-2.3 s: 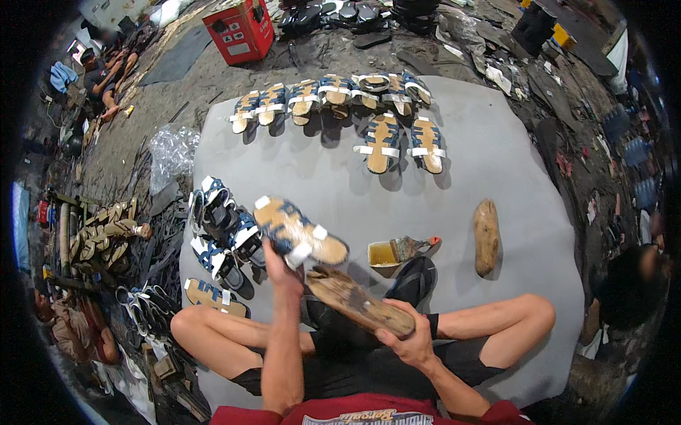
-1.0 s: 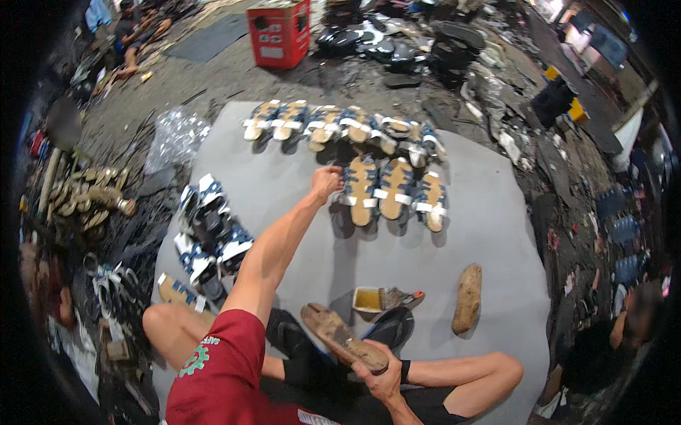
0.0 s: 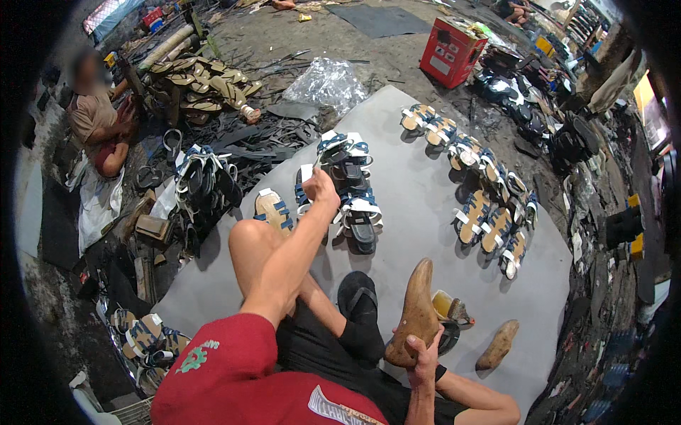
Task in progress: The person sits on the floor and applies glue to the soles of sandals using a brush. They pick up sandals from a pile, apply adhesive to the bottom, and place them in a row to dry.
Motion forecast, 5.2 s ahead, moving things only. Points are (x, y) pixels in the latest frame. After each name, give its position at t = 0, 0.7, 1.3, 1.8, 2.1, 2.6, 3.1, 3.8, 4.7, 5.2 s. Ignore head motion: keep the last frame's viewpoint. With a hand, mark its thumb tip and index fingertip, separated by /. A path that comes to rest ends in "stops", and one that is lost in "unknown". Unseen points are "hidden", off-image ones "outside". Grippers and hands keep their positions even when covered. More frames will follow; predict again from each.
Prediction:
blue and white strap sandal: (309, 186) (328, 180) (345, 247) (322, 248) (329, 254) (378, 308) (368, 300) (375, 298) (418, 324) (431, 329)
wooden shoe last: (415, 313) (382, 279) (361, 302) (336, 292) (345, 297) (367, 353) (361, 341) (360, 346) hidden hidden
orange-handled glue brush: (460, 313) (460, 313) (460, 313) (460, 313) (460, 313) (460, 313) (467, 307) (456, 306) (518, 315) (491, 335)
left hand: (317, 165)/(317, 179) (339, 234)/(335, 226) (346, 262)/(366, 247) (321, 257)/(342, 253) (309, 260)/(330, 247) (360, 274)/(394, 285) (351, 271)/(388, 280) (352, 262)/(391, 282) (394, 280)/(420, 288) (411, 311)/(422, 298)
right hand: (412, 336)/(427, 318) (394, 313)/(406, 285) (358, 306)/(375, 292) (335, 279)/(362, 245) (362, 279)/(383, 254) (447, 323)/(447, 323) (478, 303)/(471, 309) (452, 307)/(456, 301) (528, 312)/(514, 302) (468, 324)/(477, 316)

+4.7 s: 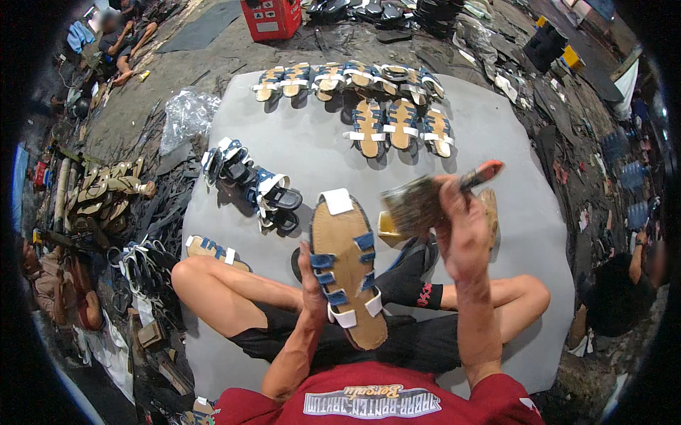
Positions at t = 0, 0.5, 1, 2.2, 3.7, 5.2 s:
blue and white strap sandal: (347, 270) (349, 271) (339, 270) (347, 301) (304, 273) (312, 285)
orange-handled glue brush: (438, 195) (407, 242) (423, 236) (369, 241) (400, 217) (371, 205)
left hand: (297, 245)/(340, 231) (316, 267)/(340, 241) (296, 272)/(328, 246) (318, 261)/(351, 258) (266, 261)/(302, 247) (275, 284)/(323, 281)
right hand: (450, 185)/(429, 185) (373, 245)/(382, 230) (395, 240)/(394, 232) (341, 262)/(336, 243) (398, 223)/(398, 215) (359, 228)/(350, 213)

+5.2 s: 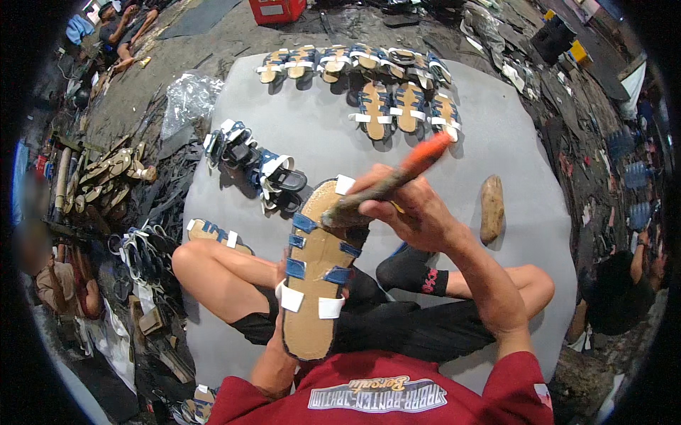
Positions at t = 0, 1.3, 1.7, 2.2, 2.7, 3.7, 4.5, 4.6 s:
blue and white strap sandal: (317, 268) (300, 244) (287, 239) (263, 232) (275, 224) (307, 240) (308, 248) (323, 261)
orange-handled glue brush: (385, 183) (349, 246) (363, 260) (345, 264) (355, 258) (351, 221) (354, 186) (299, 206)
left hand: (279, 266)/(328, 264) (251, 240)/(296, 220) (253, 231)/(299, 218) (222, 240)/(246, 211) (236, 223)/(265, 203) (275, 231)/(306, 221) (273, 240)/(302, 229) (296, 240)/(318, 229)
right hand: (371, 208)/(362, 192) (336, 265)/(332, 246) (358, 271)/(352, 251) (353, 275)/(345, 265) (352, 273)/(349, 252) (350, 234)/(346, 218) (355, 196)/(349, 185) (305, 219)/(302, 207)

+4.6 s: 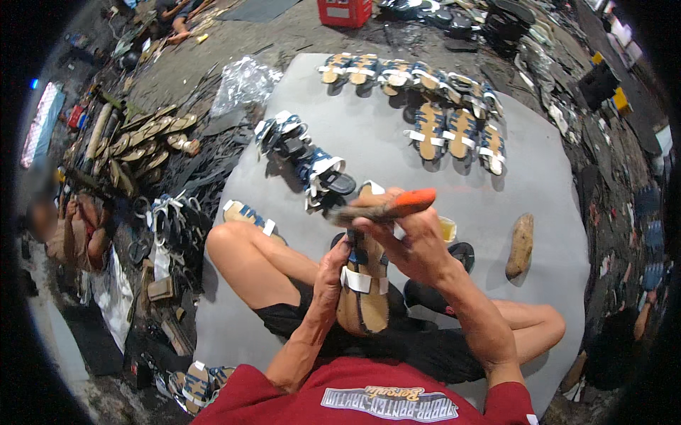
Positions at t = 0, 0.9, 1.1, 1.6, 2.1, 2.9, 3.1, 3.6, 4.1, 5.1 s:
blue and white strap sandal: (364, 266) (342, 258) (358, 264) (334, 230) (332, 231) (337, 227) (360, 214) (351, 174) (390, 126) (392, 122)
wooden shoe last: hidden hidden hidden hidden hidden hidden (395, 281) (405, 260) (412, 264) (446, 240)
orange-handled glue brush: (381, 208) (408, 214) (418, 193) (490, 218) (465, 230) stops
left hand: (345, 240)/(364, 234) (311, 251)/(339, 241) (318, 247)/(346, 238) (299, 230)/(314, 217) (291, 226)/(314, 213) (293, 222)/(319, 208) (316, 223)/(340, 205) (320, 178)/(333, 172) (376, 118)/(377, 118) (328, 203)/(323, 200)
right hand: (364, 222)/(362, 209) (395, 231)/(393, 217) (390, 212)/(386, 202) (492, 211)/(486, 215) (478, 223)/(485, 235) (471, 228)/(477, 215) (381, 305)/(391, 256) (423, 287)/(432, 266) (423, 285)/(435, 271) (480, 273)/(415, 263)

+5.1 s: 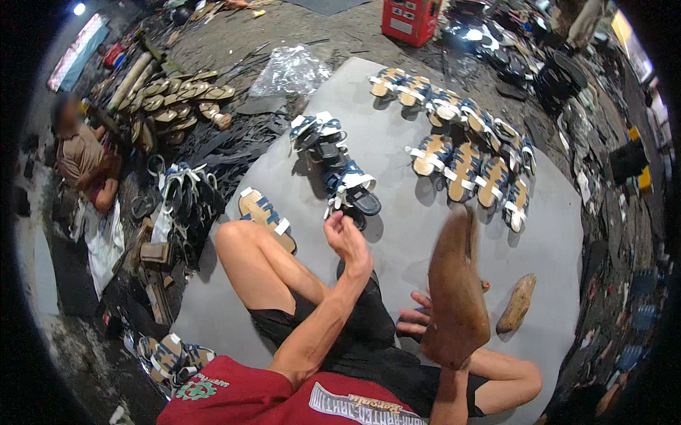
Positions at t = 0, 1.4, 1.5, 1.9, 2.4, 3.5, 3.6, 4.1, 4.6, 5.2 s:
blue and white strap sandal: (266, 218) (266, 218) (262, 215) (281, 232) (351, 217) (317, 240) (330, 240) (365, 287) (375, 280) (376, 285)
wooden shoe last: (455, 289) (395, 287) (397, 286) (389, 283) (392, 302) (346, 274) (356, 278) (369, 332) (379, 325) hidden
orange-handled glue brush: (485, 285) (485, 285) (485, 285) (485, 285) (485, 285) (485, 285) (485, 285) (485, 285) (479, 271) (457, 270)
left hand: (345, 218)/(341, 214) (276, 213)/(269, 221) (285, 216)/(260, 223) (289, 221)/(260, 235) (330, 246)/(346, 236) (323, 248)/(351, 245) (325, 250)/(349, 243) (337, 250)/(378, 251) (338, 254)/(368, 255) (335, 246)/(378, 250)
right hand: (479, 328)/(419, 303) (404, 306)/(391, 299) (404, 307)/(396, 298) (392, 306)/(404, 290) (402, 330)/(418, 296) (350, 258)/(377, 226) (367, 262)/(386, 236) (453, 285)/(456, 282) (487, 264)/(482, 270) (451, 271)/(455, 265)

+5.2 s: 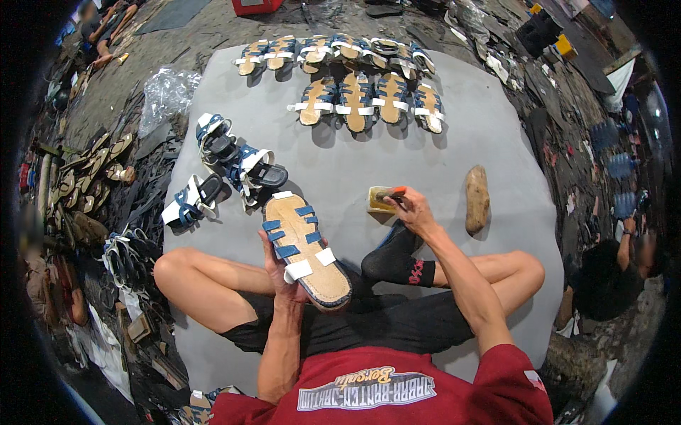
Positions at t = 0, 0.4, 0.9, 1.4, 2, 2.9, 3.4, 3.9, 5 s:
blue and white strap sandal: (303, 250) (306, 248) (332, 259) (329, 257) (320, 265) (329, 278) (333, 283) (290, 279) (288, 273)
orange-handled glue brush: (390, 195) (416, 195) (409, 192) (417, 220) (393, 176) (377, 205) (368, 209) (384, 196) (385, 220)
left hand: (256, 231)/(298, 214) (256, 231)/(297, 211) (278, 247)/(327, 230) (297, 275)/(321, 225) (273, 278)/(318, 235) (286, 249)/(329, 235) (295, 238)/(331, 233) (252, 251)/(313, 248) (244, 240)/(287, 220)
right hand: (388, 199)/(390, 192) (412, 191)/(416, 203) (406, 186)/(390, 185) (374, 233)/(382, 216) (354, 183)/(369, 175) (338, 230)/(339, 210) (342, 236)/(339, 218) (369, 217)/(363, 203) (355, 244)/(348, 226)

